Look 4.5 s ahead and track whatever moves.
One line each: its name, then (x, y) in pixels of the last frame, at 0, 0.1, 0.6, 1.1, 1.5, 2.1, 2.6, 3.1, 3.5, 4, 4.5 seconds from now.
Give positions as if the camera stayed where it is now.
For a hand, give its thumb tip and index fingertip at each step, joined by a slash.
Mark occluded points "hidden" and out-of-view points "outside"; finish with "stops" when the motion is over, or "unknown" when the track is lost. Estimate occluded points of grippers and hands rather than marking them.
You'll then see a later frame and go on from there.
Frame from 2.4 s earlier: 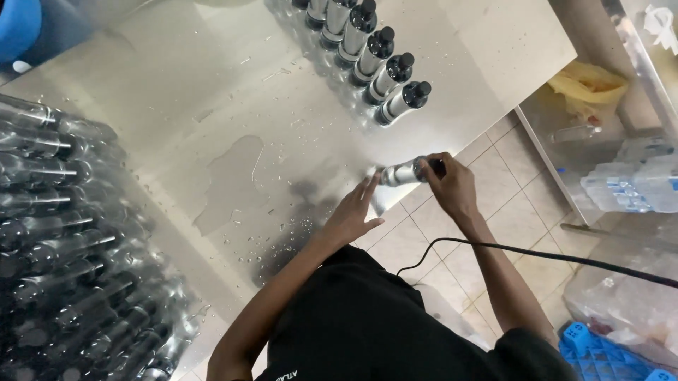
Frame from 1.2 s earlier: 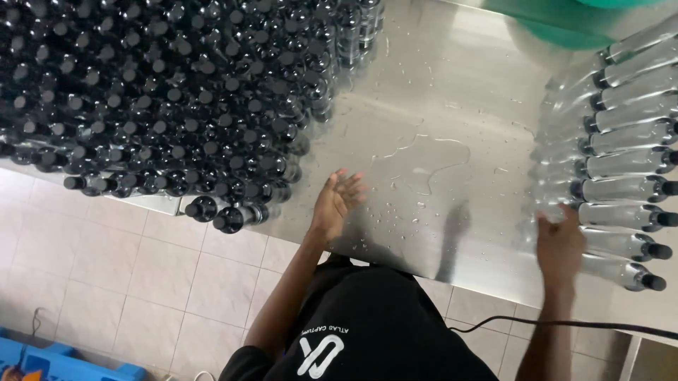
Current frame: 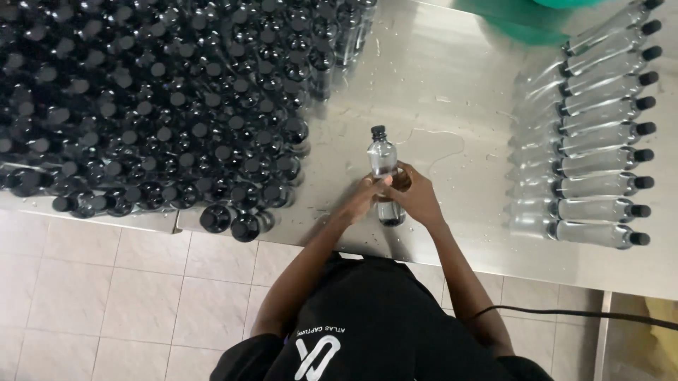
clear bottle with black cap: (386, 176) (392, 179) (391, 187) (404, 200) (405, 212) (405, 231) (422, 222) (429, 218) (431, 217) (441, 211) (455, 205)
black bottle cap: (378, 132) (386, 135) (387, 146) (432, 176) (443, 206) (457, 227) (474, 215) (482, 205) (490, 204) (501, 191) (524, 144)
left hand: (396, 176)/(388, 166) (403, 177)/(406, 183) (399, 180)/(405, 183) (414, 225)/(416, 200) (409, 232)/(406, 204) (393, 250)/(422, 228) (426, 246)/(420, 244) (435, 241)/(429, 235) (433, 241)/(426, 238) (442, 235)/(437, 231) (457, 230)/(458, 213)
right hand: (378, 184)/(394, 167) (388, 188)/(406, 166) (438, 198)/(438, 187) (444, 186)/(434, 165) (438, 194)/(459, 218) (457, 236)/(455, 213) (477, 222)/(467, 201) (486, 217)/(476, 192) (493, 209)/(481, 193) (503, 196)/(490, 184) (523, 149)/(511, 139)

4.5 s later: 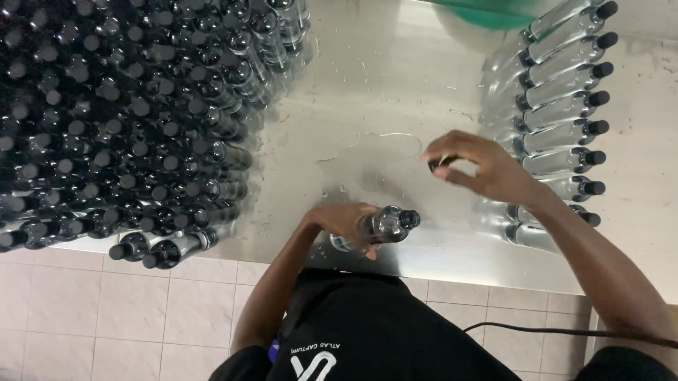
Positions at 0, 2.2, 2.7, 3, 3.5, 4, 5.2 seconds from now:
clear bottle with black cap: (373, 229) (319, 196) (332, 190) (357, 213) (386, 261) (377, 276) (278, 292)
black bottle cap: hidden hidden (336, 160) (379, 195) (432, 267) (420, 277) (312, 299)
left hand: (371, 257)/(379, 236) (323, 206)/(321, 176) (347, 208)/(337, 177) (373, 235)/(359, 205) (394, 281)/(392, 249) (388, 297)/(383, 258) (273, 326)/(301, 288)

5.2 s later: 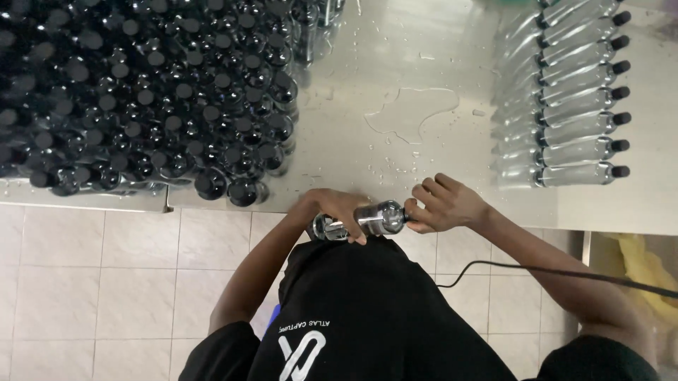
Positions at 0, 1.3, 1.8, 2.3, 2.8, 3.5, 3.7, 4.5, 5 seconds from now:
clear bottle with black cap: (362, 221) (541, 204) (580, 195) stops
black bottle cap: (409, 215) (571, 211) (612, 201) (618, 200) stops
clear bottle with black cap: hidden hidden hidden hidden hidden (375, 150) (398, 155) (377, 164) (408, 178)
left hand: (371, 245)/(378, 221) (492, 208)/(501, 176) (434, 194)/(430, 171) (392, 157)/(387, 152) (304, 216)/(303, 208) (382, 159)/(354, 130) (407, 143)/(410, 142) (395, 159)/(394, 150) (418, 195)/(419, 185)
right hand: (410, 227)/(416, 205) (562, 205)/(569, 201) (604, 194)/(611, 195) (554, 158)/(558, 150) (306, 157)/(301, 128) (370, 161)/(387, 132) (413, 158)/(413, 140) (426, 145)/(418, 140) (456, 157)/(444, 141)

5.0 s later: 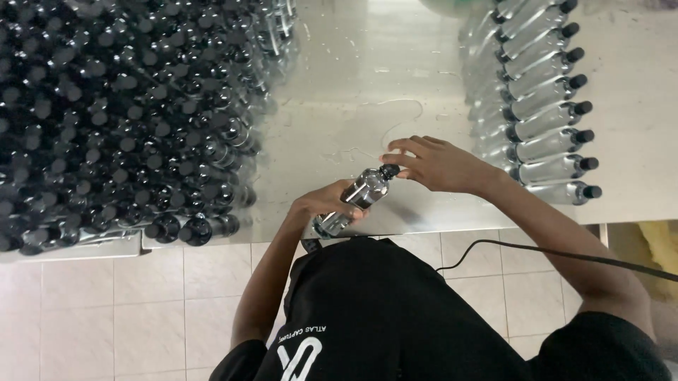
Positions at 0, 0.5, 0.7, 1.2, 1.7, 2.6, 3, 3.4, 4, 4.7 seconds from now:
clear bottle with black cap: (356, 199) (390, 207) (382, 220) (391, 213) (473, 231) (557, 213) (560, 217) stops
clear bottle with black cap: hidden hidden hidden hidden hidden hidden hidden hidden (238, 194) (321, 176)
left hand: (365, 216)/(371, 204) (394, 229)/(398, 199) (393, 244)/(396, 224) (409, 231)/(408, 208) (480, 224)/(498, 228) (433, 211)/(442, 189) (411, 210)/(415, 190) (340, 211)/(336, 194) (261, 230)/(233, 218) (326, 170)/(334, 166)
right hand: (398, 173)/(386, 158) (433, 193)/(439, 215) (423, 221)/(428, 204) (439, 214)/(437, 226) (518, 240)/(503, 248) (575, 214)/(589, 213) (580, 200)/(604, 198) (389, 153)/(379, 135) (237, 209)/(234, 187) (376, 190)/(381, 169)

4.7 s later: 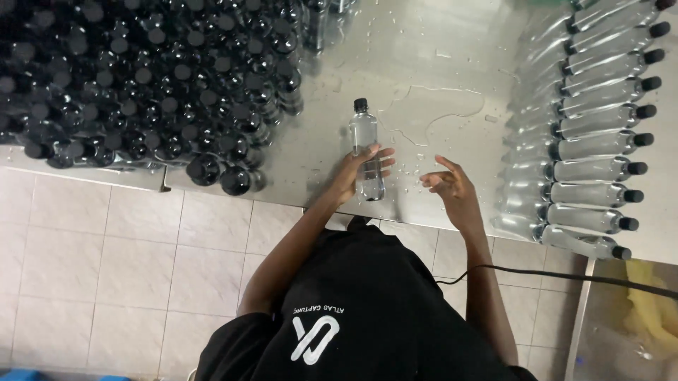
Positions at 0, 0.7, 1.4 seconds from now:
clear bottle with black cap: (368, 151) (407, 173) (390, 196)
left hand: (376, 147)/(382, 145) (415, 192)/(420, 178) (398, 218)/(402, 212)
right hand: (428, 178)/(434, 157) (467, 166)/(468, 140) (439, 181)/(433, 164)

